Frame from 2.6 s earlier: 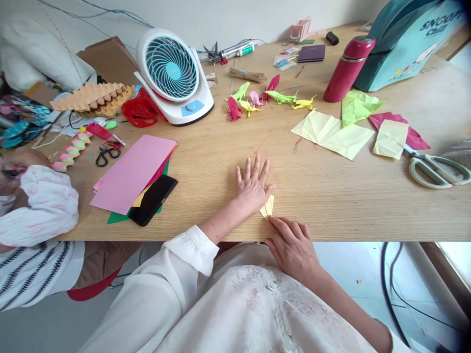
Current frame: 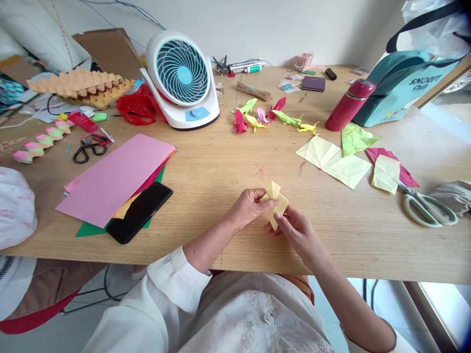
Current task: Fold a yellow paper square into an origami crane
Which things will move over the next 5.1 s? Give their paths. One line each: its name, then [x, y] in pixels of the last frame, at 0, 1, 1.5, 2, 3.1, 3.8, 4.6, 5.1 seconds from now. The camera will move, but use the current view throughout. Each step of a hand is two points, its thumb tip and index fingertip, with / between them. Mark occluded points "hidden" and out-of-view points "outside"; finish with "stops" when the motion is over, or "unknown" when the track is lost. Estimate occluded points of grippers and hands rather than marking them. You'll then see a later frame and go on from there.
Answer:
folded yellow origami paper: [274, 205] [279, 194] [278, 193] [282, 189] [281, 192] [282, 200] [282, 204] [279, 204]
left hand: [283, 202]/[273, 208] [287, 208]/[278, 211] [284, 207]/[276, 208] [283, 206]/[273, 210] [275, 191]/[268, 205] [272, 195]/[268, 208] [281, 196]/[280, 202] [279, 198]/[273, 207]
right hand: [274, 213]/[270, 220] [273, 215]/[265, 224] [272, 216]/[265, 226] [274, 211]/[267, 222] [273, 214]/[264, 225] [276, 212]/[266, 226] [283, 208]/[280, 226] [276, 213]/[271, 224]

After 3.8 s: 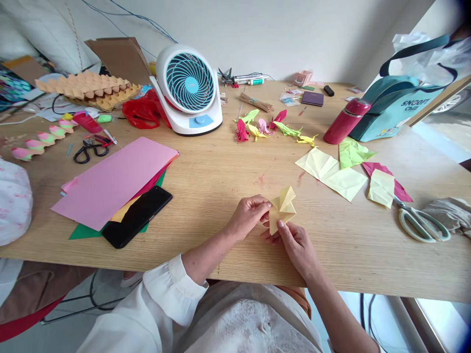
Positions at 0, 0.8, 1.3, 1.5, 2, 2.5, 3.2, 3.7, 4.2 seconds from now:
folded yellow origami paper: [282, 210] [281, 214] [279, 213] [275, 207] [279, 211] [269, 200] [275, 203] stops
left hand: [272, 204]/[268, 217] [282, 206]/[280, 211] [279, 207]/[272, 217] [273, 201]/[266, 212] [282, 210]/[272, 216] [272, 197]/[261, 208] [277, 201]/[270, 210] [278, 202]/[272, 205] [274, 201]/[272, 201]
right hand: [276, 221]/[266, 235] [283, 218]/[279, 236] [276, 222]/[270, 233] [274, 223]/[267, 231] [270, 225]/[267, 233] [267, 228]/[266, 238] [278, 223]/[274, 222] [286, 217]/[277, 218] [288, 218]/[277, 215]

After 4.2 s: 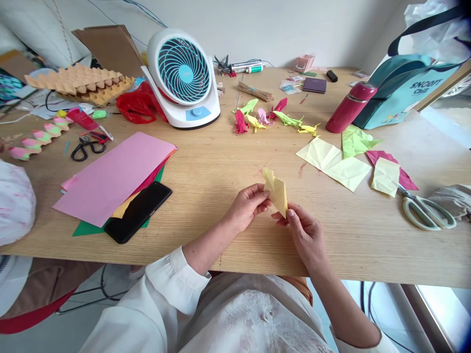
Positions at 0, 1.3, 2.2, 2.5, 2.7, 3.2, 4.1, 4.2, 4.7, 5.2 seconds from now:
folded yellow origami paper: [277, 192] [268, 230] [268, 233] [268, 231] [267, 231] [267, 228] stops
left hand: [274, 193]/[272, 193] [252, 222]/[266, 220] [258, 226]/[258, 227] [258, 224]/[258, 225] [259, 224]/[257, 225] [259, 221]/[256, 221] [262, 227]/[266, 227] [260, 230]/[267, 228] [266, 234]/[271, 226] [264, 234]/[267, 231]
right hand: [288, 210]/[277, 207] [275, 227]/[267, 225] [272, 226]/[269, 228] [271, 225]/[269, 228] [271, 224]/[269, 227] [271, 223]/[274, 226] [274, 226]/[267, 221] [278, 231]/[270, 224] [282, 242]/[271, 228] [281, 227]/[273, 224]

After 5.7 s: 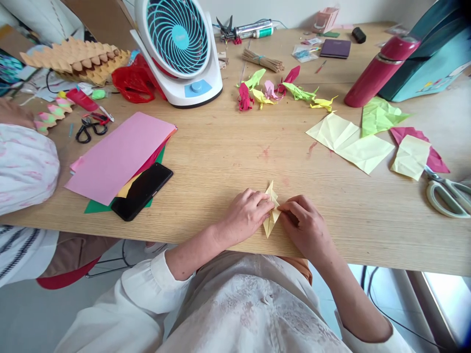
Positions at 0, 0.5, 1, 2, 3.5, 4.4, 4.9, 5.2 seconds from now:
left hand: [268, 212]/[272, 210] [271, 208]/[270, 207] [268, 212]/[269, 211] [263, 221]/[276, 209] [259, 223]/[277, 210] [262, 228]/[279, 207] [275, 245]/[283, 217] [263, 240]/[277, 215]
right hand: [283, 211]/[279, 213] [283, 208]/[280, 212] [282, 205]/[282, 210] [281, 217]/[270, 206] [287, 197]/[280, 190] [279, 229]/[278, 202] [280, 236]/[279, 208] [273, 237]/[273, 211]

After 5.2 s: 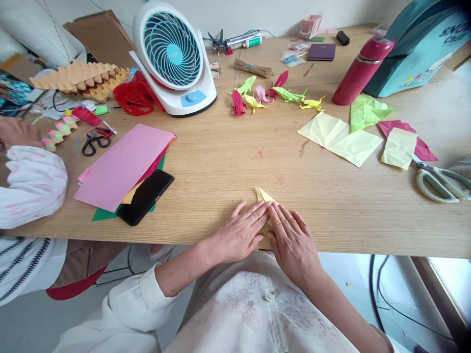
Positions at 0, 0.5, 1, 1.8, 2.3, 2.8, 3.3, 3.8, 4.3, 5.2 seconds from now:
folded yellow origami paper: [266, 200] [269, 201] [268, 206] [272, 210] [283, 213] [271, 173] [255, 168] [257, 170] [253, 173] [252, 185]
left hand: [262, 236]/[274, 211] [262, 225]/[272, 202] [267, 217]/[269, 193] [265, 205]/[261, 194] [281, 198]/[279, 200] [275, 165]/[265, 157] [262, 163]/[254, 167] [263, 167]/[259, 170] [260, 162]/[257, 170] [261, 161]/[248, 177]
right hand: [271, 232]/[269, 206] [270, 232]/[268, 207] [270, 232]/[267, 210] [274, 238]/[272, 216] [298, 227]/[302, 201] [274, 169]/[274, 175] [255, 168]/[260, 172] [254, 178]/[259, 184] [253, 183]/[259, 189] [247, 185]/[264, 192]

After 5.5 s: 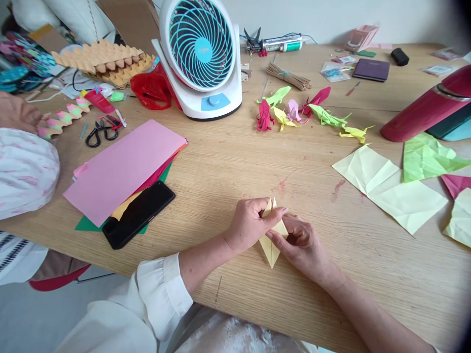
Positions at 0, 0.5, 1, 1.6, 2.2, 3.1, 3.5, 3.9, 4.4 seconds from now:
folded yellow origami paper: [272, 236] [269, 240] [289, 218] [290, 217] [289, 214] [283, 226] [280, 224] [284, 223] [299, 212]
left hand: [286, 208]/[265, 222] [281, 197]/[270, 209] [287, 208]/[273, 220] [293, 218]/[282, 220] [291, 222]/[278, 226] [281, 230]/[267, 229] [281, 228]/[272, 228] [288, 227]/[270, 229] [290, 220]/[262, 224]
right hand: [265, 232]/[283, 244] [263, 237]/[286, 250] [280, 221]/[283, 228] [289, 212]/[287, 215] [288, 216]/[290, 220] [304, 205]/[305, 218] [323, 201]/[303, 200] [286, 217]/[288, 223] [305, 204]/[302, 208]

